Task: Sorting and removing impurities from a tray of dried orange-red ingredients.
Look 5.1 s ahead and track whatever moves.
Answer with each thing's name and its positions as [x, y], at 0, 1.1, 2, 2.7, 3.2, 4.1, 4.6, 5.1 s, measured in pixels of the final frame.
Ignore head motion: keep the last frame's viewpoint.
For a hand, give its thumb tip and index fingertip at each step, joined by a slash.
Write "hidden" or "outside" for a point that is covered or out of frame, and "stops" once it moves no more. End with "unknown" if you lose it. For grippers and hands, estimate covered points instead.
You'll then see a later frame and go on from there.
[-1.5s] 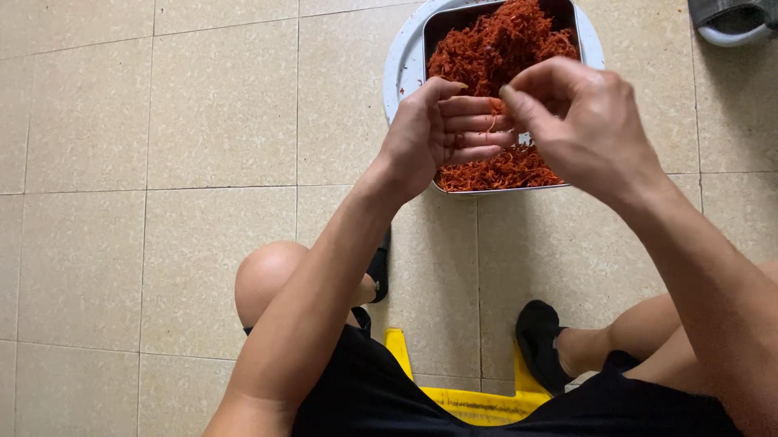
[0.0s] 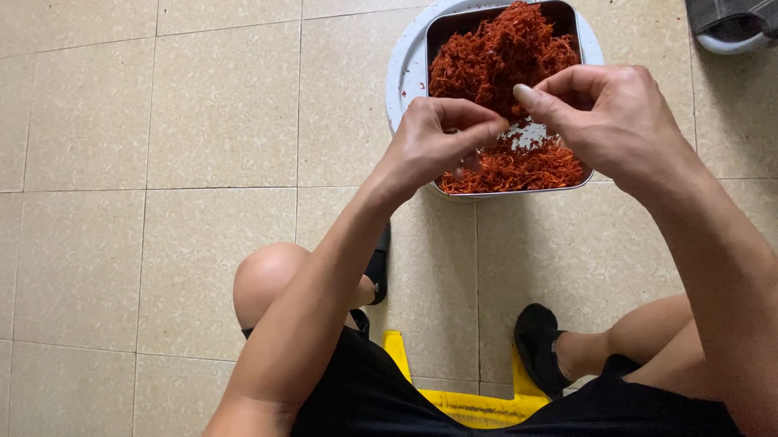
small pinch of orange-red dried strands: [513, 114] [506, 114] [511, 110] [496, 107] [497, 103] [514, 112] [511, 114] [506, 111]
left hand: [505, 137]/[498, 132] [499, 113]/[506, 108] [498, 109]/[506, 101] [470, 102]/[481, 104] [477, 104]/[489, 106] [501, 128]/[503, 116] [497, 119]/[506, 112] [497, 114]/[507, 110]
right hand: [528, 97]/[539, 101] [517, 109]/[517, 130] [525, 101]/[532, 113] [523, 121]/[525, 126] [521, 121]/[524, 106] [518, 100]/[524, 107] [514, 103]/[521, 112] [512, 103]/[516, 107]

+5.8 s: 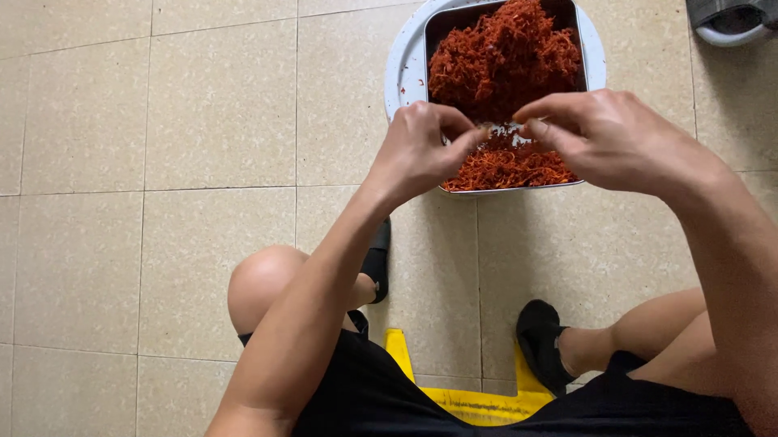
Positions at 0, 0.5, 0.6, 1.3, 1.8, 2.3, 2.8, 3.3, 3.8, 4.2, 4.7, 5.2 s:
clump of orange-red dried strands: hidden hidden hidden hidden hidden hidden hidden hidden hidden hidden [528, 123] [474, 138]
left hand: [474, 129]/[474, 133] [477, 167]/[474, 164] [479, 163]/[476, 159] [481, 140]/[471, 135] [480, 142]/[472, 139] [481, 140]/[472, 136] [477, 141]/[468, 140] [478, 140]/[468, 135] [475, 134]/[464, 138] [481, 136]/[473, 123] [498, 105]/[493, 119] [486, 98]/[509, 119]
right hand: [539, 129]/[530, 116] [538, 153]/[538, 141] [568, 156]/[530, 146] [539, 149]/[525, 131] [511, 149]/[527, 130] [512, 140]/[509, 123] [536, 156]/[530, 132] [506, 132]/[508, 121] [557, 137]/[551, 109] [533, 154]/[543, 129] [549, 132]/[546, 114] [542, 107]/[539, 85]

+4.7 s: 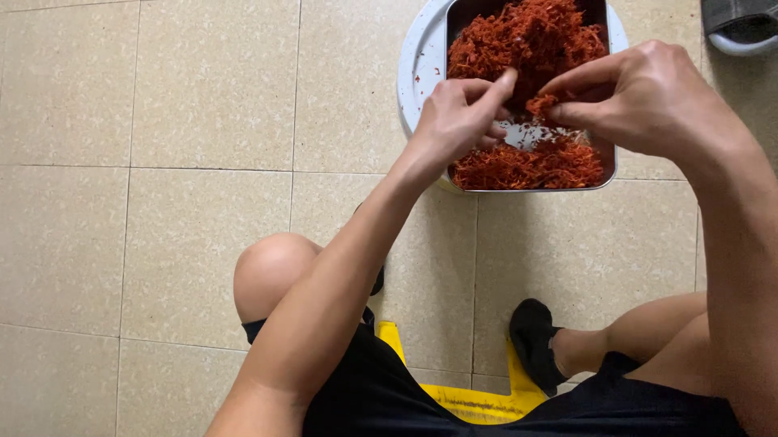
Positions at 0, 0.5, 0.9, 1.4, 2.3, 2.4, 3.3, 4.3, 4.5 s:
clump of orange-red dried strands: [541, 107] [484, 121] [475, 133] [491, 120] [486, 125] [493, 122] [481, 125] [536, 88] [533, 86]
left hand: [513, 86]/[504, 102] [500, 78]/[522, 102] [515, 82]/[511, 108] [525, 124]/[533, 120] [512, 131]/[507, 139] [518, 128]/[515, 127] [506, 76]/[518, 119] [516, 89]/[525, 85] [514, 80]/[521, 87]
right hand: [564, 117]/[561, 98] [560, 89]/[558, 66] [580, 128]/[562, 108] [569, 99]/[557, 85] [560, 129]/[554, 120] [551, 122]/[545, 111] [561, 118]/[560, 105] [581, 67]/[577, 79] [572, 86]/[567, 83]

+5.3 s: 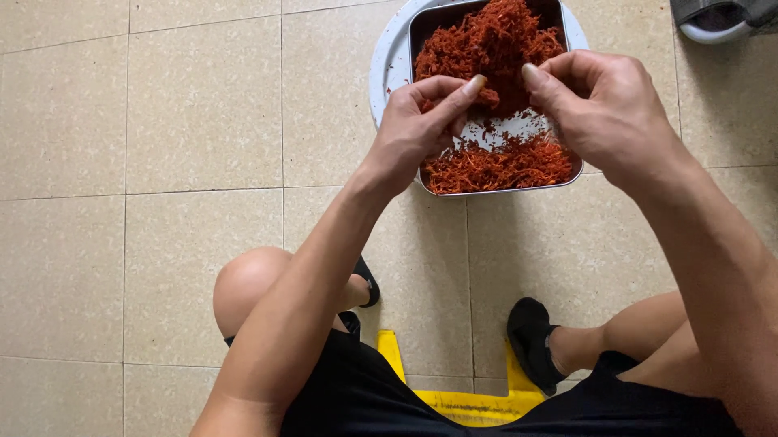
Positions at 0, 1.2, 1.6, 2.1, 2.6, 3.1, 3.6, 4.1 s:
clump of orange-red dried strands: [484, 98] [505, 94] [498, 92] [496, 100] stops
left hand: [476, 87]/[488, 102] [495, 114]/[497, 96] [478, 104]/[490, 86] [488, 110]/[499, 107] [485, 110]/[500, 110] [483, 108]/[502, 102] [474, 111]/[490, 107] [493, 118]/[495, 109]
right hand: [529, 78]/[527, 91] [521, 74]/[516, 81] [525, 90]/[516, 79] [535, 64]/[530, 81] [504, 93]/[510, 96] [507, 89]/[512, 97] [517, 84]/[517, 89] [509, 85]/[510, 65]

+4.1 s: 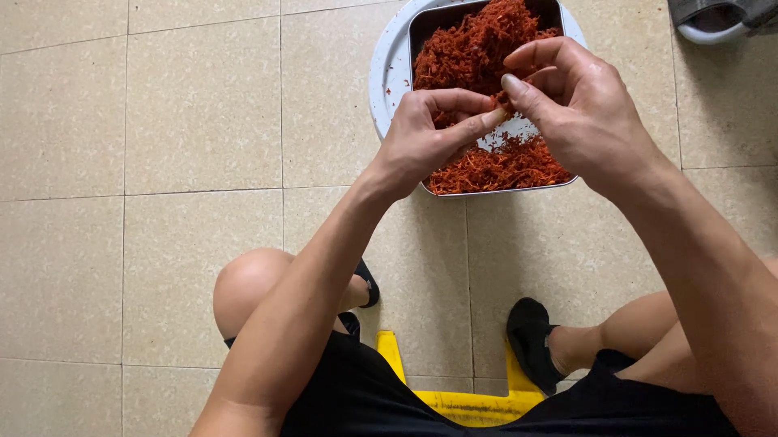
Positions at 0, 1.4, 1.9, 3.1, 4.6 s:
left hand: [494, 118]/[496, 109] [483, 103]/[491, 92] [487, 106]/[495, 103] [469, 89]/[474, 81] [486, 112]/[486, 100]
right hand: [510, 85]/[512, 66] [530, 60]/[523, 57] [512, 79]/[513, 89] [523, 77]/[521, 88] [518, 81]/[517, 85]

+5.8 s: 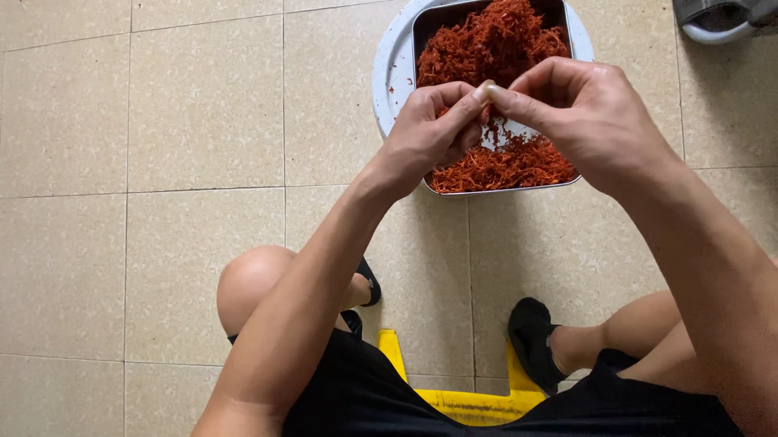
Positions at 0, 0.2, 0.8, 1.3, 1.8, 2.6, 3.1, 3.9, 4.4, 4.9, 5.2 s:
clump of orange-red dried strands: [486, 112] [484, 107] [491, 109] [496, 110] [505, 100] [470, 115] [452, 139] [497, 105] [454, 122] [501, 111] [514, 113]
left hand: [482, 91]/[481, 124] [481, 92]/[478, 125] [482, 100]/[477, 137] [475, 97]/[469, 131] [490, 104]/[500, 87] [466, 113]/[470, 108] [473, 98]/[488, 125] [482, 93]/[495, 114] [474, 95]/[491, 90] [497, 106]/[506, 106] [507, 104]/[518, 100]
right hand: [502, 100]/[506, 102] [534, 80]/[536, 91] [500, 97]/[501, 110] [515, 94]/[517, 117] [518, 77]/[509, 96] [529, 84]/[531, 95] [520, 118]/[542, 106] [523, 88]/[527, 91] [545, 77]/[545, 78] [519, 86]/[522, 87] [525, 75]/[519, 80]

